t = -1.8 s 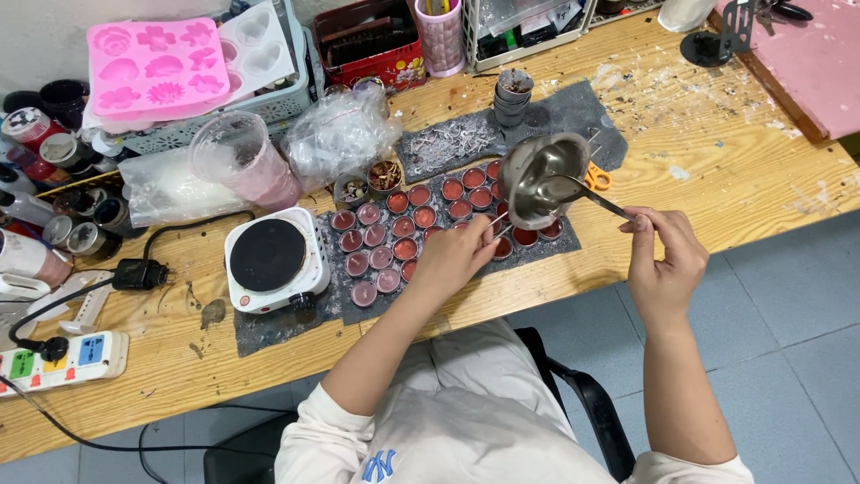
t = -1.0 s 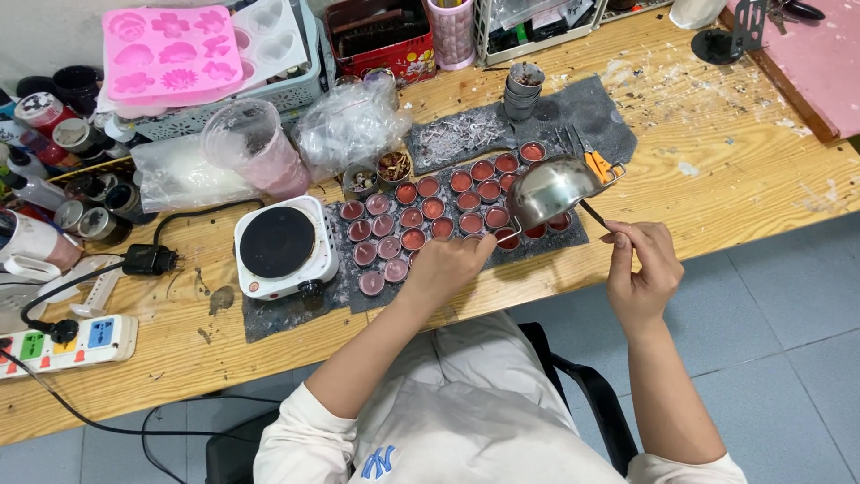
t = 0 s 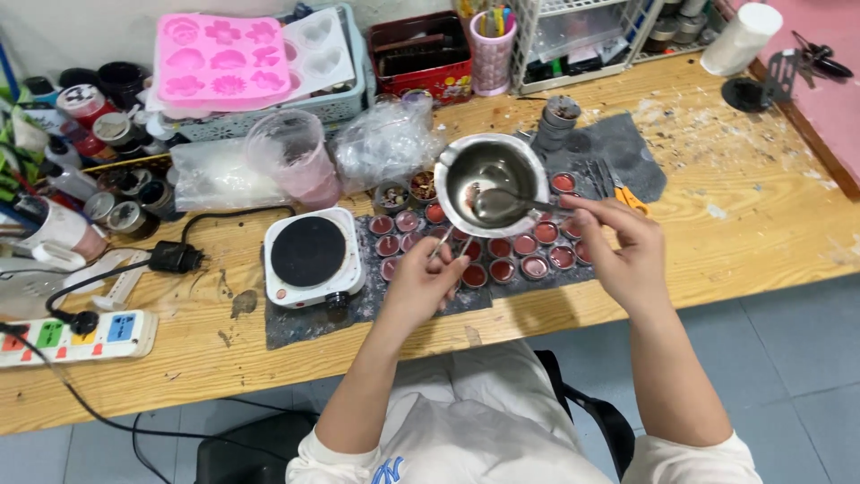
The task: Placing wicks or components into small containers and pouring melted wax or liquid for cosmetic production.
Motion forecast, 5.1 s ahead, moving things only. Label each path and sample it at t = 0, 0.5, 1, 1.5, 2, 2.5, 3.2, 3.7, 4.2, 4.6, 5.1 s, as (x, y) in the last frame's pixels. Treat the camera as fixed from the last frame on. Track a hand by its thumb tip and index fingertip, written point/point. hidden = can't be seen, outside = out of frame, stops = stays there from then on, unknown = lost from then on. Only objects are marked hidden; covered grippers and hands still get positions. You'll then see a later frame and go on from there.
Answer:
steel melting pot with wire handle: (490, 186) (319, 227) (293, 240) (287, 231) stops
metal spoon: (521, 204) (361, 229) (314, 242) stops
left hand: (464, 261)/(448, 266) (307, 310)/(301, 316) (263, 315)/(273, 316) (213, 289)/(199, 298) (226, 273)/(183, 263) (465, 217)/(453, 210) (489, 192)/(475, 178) (484, 189)/(479, 192) (480, 192)/(480, 185) (486, 197)/(481, 187) (491, 197)/(483, 182)
right hand: (580, 215)/(570, 199) (468, 211)/(458, 187) (517, 163)/(512, 155) (499, 168)/(493, 161) (464, 161)/(454, 154) (463, 154)/(462, 152) (455, 168)/(455, 158) (460, 159)/(457, 154) (464, 158)/(457, 152) (464, 156)/(460, 151) (462, 164)/(461, 157)

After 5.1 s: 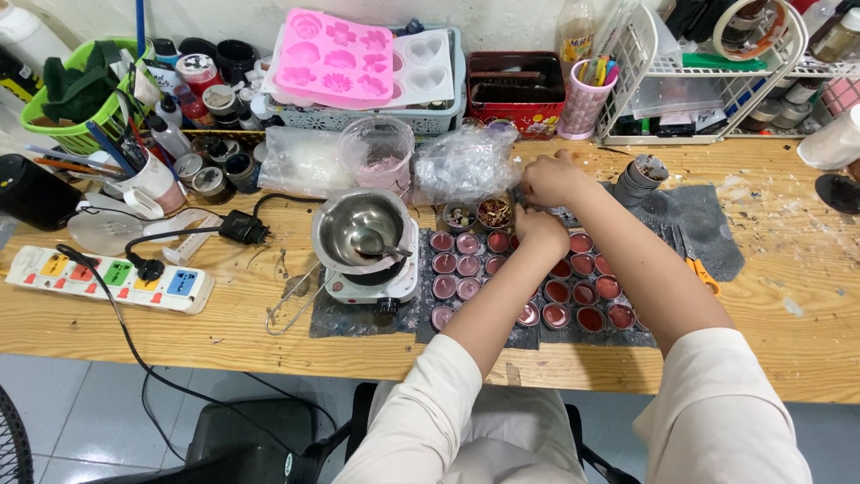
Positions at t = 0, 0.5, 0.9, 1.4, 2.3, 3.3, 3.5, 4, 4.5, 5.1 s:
short white candle wick: hidden hidden hidden (533, 155) (535, 251) (538, 260) (534, 261) (530, 258) (551, 247) hidden
left hand: (554, 239)/(547, 222) (557, 233)/(548, 215) (553, 234)/(547, 223) (552, 233)/(546, 227) (536, 258)/(540, 238) (529, 270)/(529, 257) (527, 269)/(528, 256) (526, 268)/(526, 255) (501, 249)/(500, 224) (503, 260)/(503, 237)
right hand: (531, 200)/(531, 193) (528, 201)/(528, 193) (530, 200)/(529, 192) (537, 171)/(535, 160) (544, 258)/(546, 246) (543, 270)/(546, 257) (541, 271)/(542, 257) (539, 267)/(540, 256) (553, 250)/(554, 241) (527, 241)/(530, 236)

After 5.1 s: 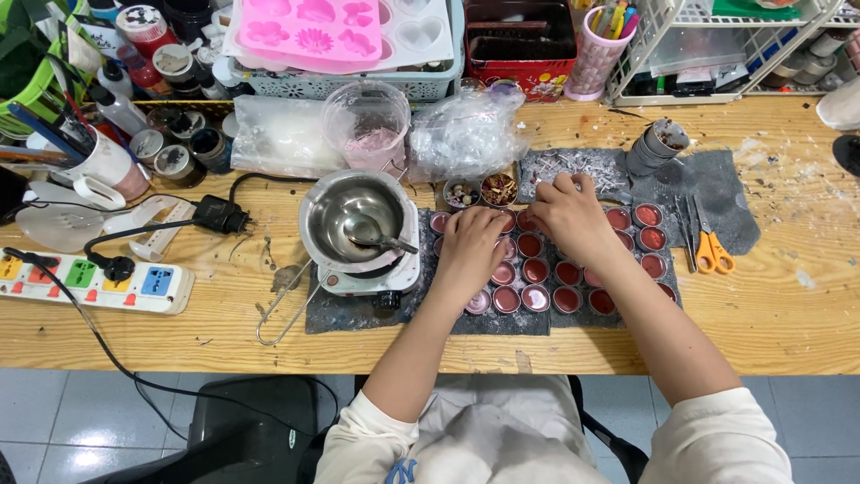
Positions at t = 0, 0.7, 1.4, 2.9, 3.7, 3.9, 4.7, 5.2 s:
left hand: (506, 241)/(506, 216) (508, 240)/(506, 214) (534, 191)/(531, 188) (533, 190)/(535, 189) (531, 192)/(529, 191) (532, 193)/(531, 192) (534, 194)/(531, 194) (549, 174)/(540, 172)
right hand: (532, 220)/(535, 214) (589, 184)/(591, 173) (545, 173)/(541, 163) (552, 167)/(545, 151) (570, 130)/(567, 130) (572, 128)/(570, 127) (578, 126)/(575, 126) (561, 151)/(565, 148)

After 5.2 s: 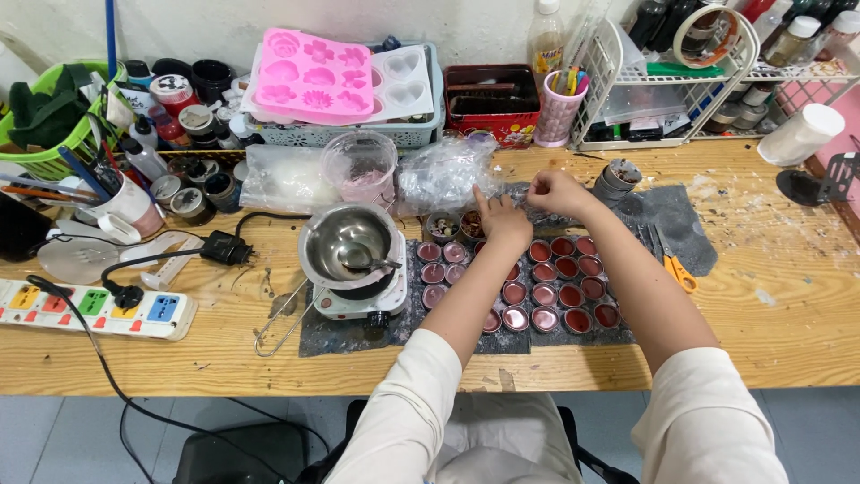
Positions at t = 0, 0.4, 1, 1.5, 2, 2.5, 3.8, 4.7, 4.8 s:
short white candle wick: hidden hidden (541, 234) (523, 288) (517, 264) (511, 244) (518, 250) stops
left hand: (518, 217)/(512, 216) (518, 217)/(509, 213) (528, 219)/(533, 215) (513, 277)/(516, 299) (493, 260)/(504, 281) (494, 234)/(503, 244) (514, 257)/(481, 256) stops
right hand: (528, 198)/(531, 195) (544, 168)/(546, 168) (554, 240)/(554, 231) (536, 289)/(545, 273) (542, 277)/(547, 269) (536, 242)/(531, 234) (525, 257)/(529, 246) stops

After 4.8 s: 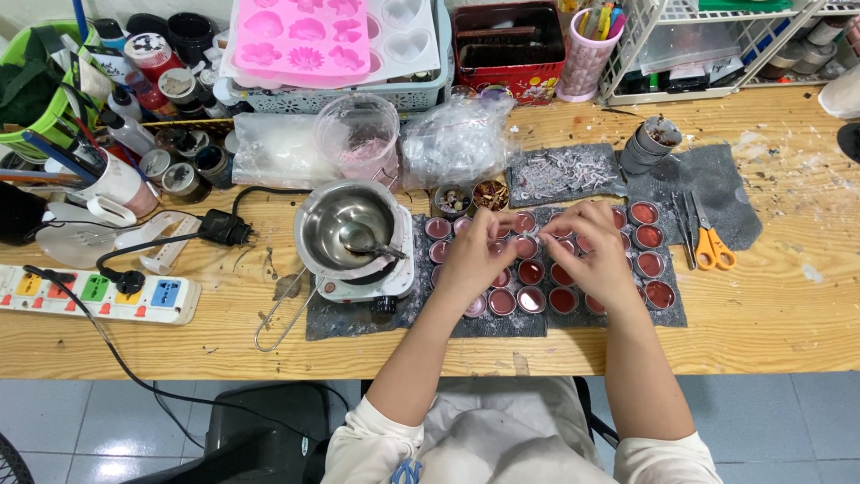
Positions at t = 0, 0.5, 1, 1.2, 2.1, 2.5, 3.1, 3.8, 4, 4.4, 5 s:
short white candle wick: (535, 234) (510, 225) hidden hidden hidden hidden hidden hidden hidden hidden hidden
left hand: (520, 241)/(490, 238) (470, 210)/(468, 214) (473, 213)/(472, 219) (473, 214)/(472, 220) (517, 248)/(514, 226) (530, 255)/(522, 231) (528, 247)/(524, 233) (527, 249)/(525, 231) (522, 250)/(520, 226) (508, 239)/(511, 221) (509, 244)/(512, 225)
right hand: (544, 241)/(546, 231) (517, 230)/(519, 221) (507, 230)/(507, 221) (508, 230)/(508, 220) (516, 252)/(513, 237) (538, 248)/(533, 234) (540, 244)/(539, 234) (538, 245)/(541, 236) (539, 243)/(541, 234) (532, 248)/(536, 238) (529, 247)/(532, 236)

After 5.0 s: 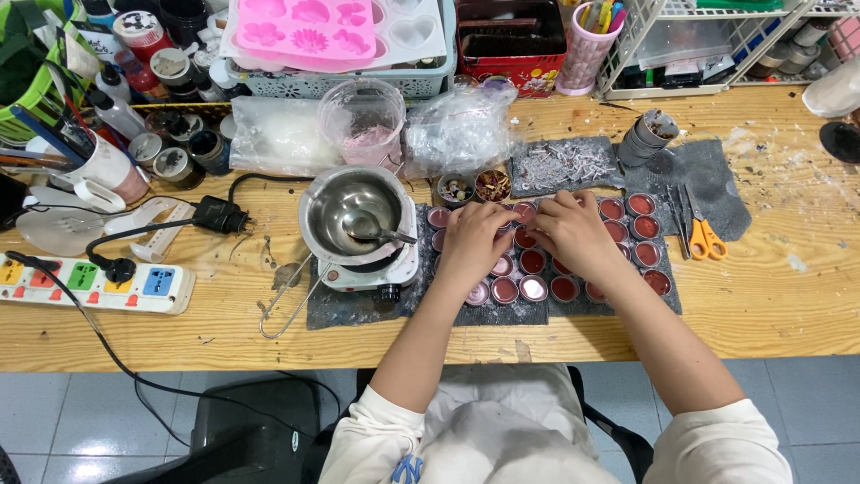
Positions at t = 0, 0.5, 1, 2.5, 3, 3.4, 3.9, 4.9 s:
short white candle wick: hidden hidden hidden (571, 118) (556, 229) (534, 259) (535, 266) hidden
left hand: (513, 234)/(515, 216) (514, 232)/(515, 216) (532, 203)/(531, 188) (554, 174)/(548, 153) (545, 227)/(548, 216) (518, 259)/(526, 247) (528, 275)/(532, 257) (521, 268)/(520, 251)
right hand: (531, 238)/(535, 227) (538, 227)/(542, 216) (594, 163)/(588, 149) (576, 126)/(571, 114) (564, 241)/(569, 227) (549, 276)/(553, 262) (545, 280)/(552, 262) (538, 266)/(544, 256)

